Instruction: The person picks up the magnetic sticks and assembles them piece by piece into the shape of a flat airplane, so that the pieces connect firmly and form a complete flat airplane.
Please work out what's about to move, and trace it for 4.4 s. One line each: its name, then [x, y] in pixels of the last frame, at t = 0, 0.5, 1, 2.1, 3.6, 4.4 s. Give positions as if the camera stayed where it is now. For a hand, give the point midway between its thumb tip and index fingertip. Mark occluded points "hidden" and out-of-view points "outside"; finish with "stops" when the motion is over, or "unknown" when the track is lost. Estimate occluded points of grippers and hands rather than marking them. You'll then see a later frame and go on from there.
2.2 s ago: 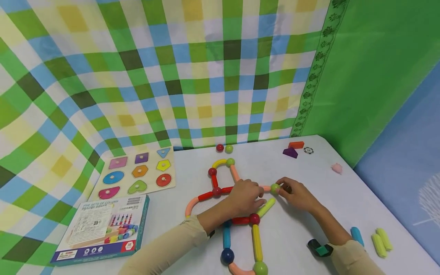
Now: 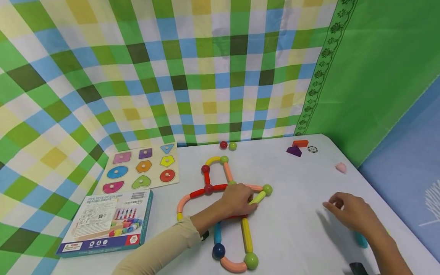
magnetic stick airplane assembly: [225, 205] [222, 205] [217, 204] stops
short blue magnetic stick: [361, 240] [359, 236] [326, 213] [271, 183] stops
left hand: [256, 207] [253, 208] [247, 207] [259, 190] [263, 193] [263, 194]
right hand: [328, 206] [362, 241] [327, 217] [273, 184] [272, 179] [238, 145]

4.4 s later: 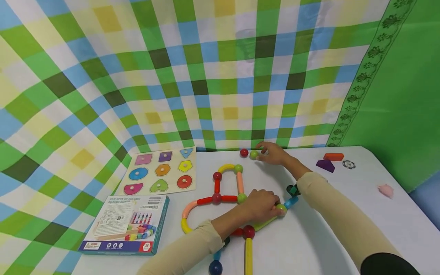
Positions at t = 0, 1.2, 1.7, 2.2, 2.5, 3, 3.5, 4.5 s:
green magnetic ball: [254, 155] [305, 191] [304, 196] stops
short lime magnetic stick: outside outside outside outside outside outside outside [295, 217]
right hand: [259, 154] [306, 192] [306, 197] [333, 205] [407, 254] unknown

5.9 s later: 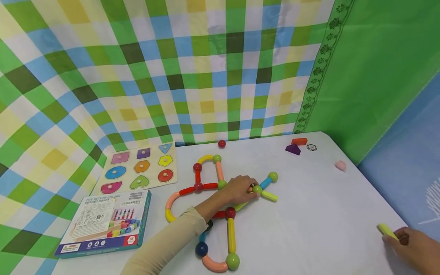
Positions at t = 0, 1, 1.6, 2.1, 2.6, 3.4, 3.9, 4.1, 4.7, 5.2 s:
short lime magnetic stick: [388, 233] [280, 186] [277, 187] stops
red magnetic ball: [221, 144] [221, 144] [221, 144] [221, 144] [221, 144] [223, 144] [252, 140] [272, 159] [290, 200] [286, 201]
left hand: [262, 193] [262, 192] [262, 192] [261, 192] [261, 193] [262, 194] [262, 195] [263, 194] [273, 198] [273, 197]
right hand: [393, 240] [284, 188] [280, 187] [279, 184] [253, 148] [226, 145] [254, 144] [274, 162] [290, 203] [287, 202]

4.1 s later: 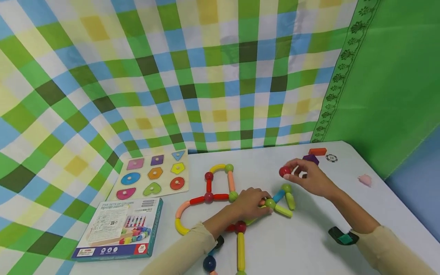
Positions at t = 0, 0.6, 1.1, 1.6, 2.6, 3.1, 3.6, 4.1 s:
red magnetic ball: [285, 172] [304, 218] [300, 218] [298, 215] stops
left hand: [275, 207] [286, 212] [286, 211] [286, 212] [285, 210] [282, 205] [228, 193] unknown
right hand: [287, 174] [305, 218] [301, 217] [295, 202] [295, 201] [294, 199] [295, 197] unknown

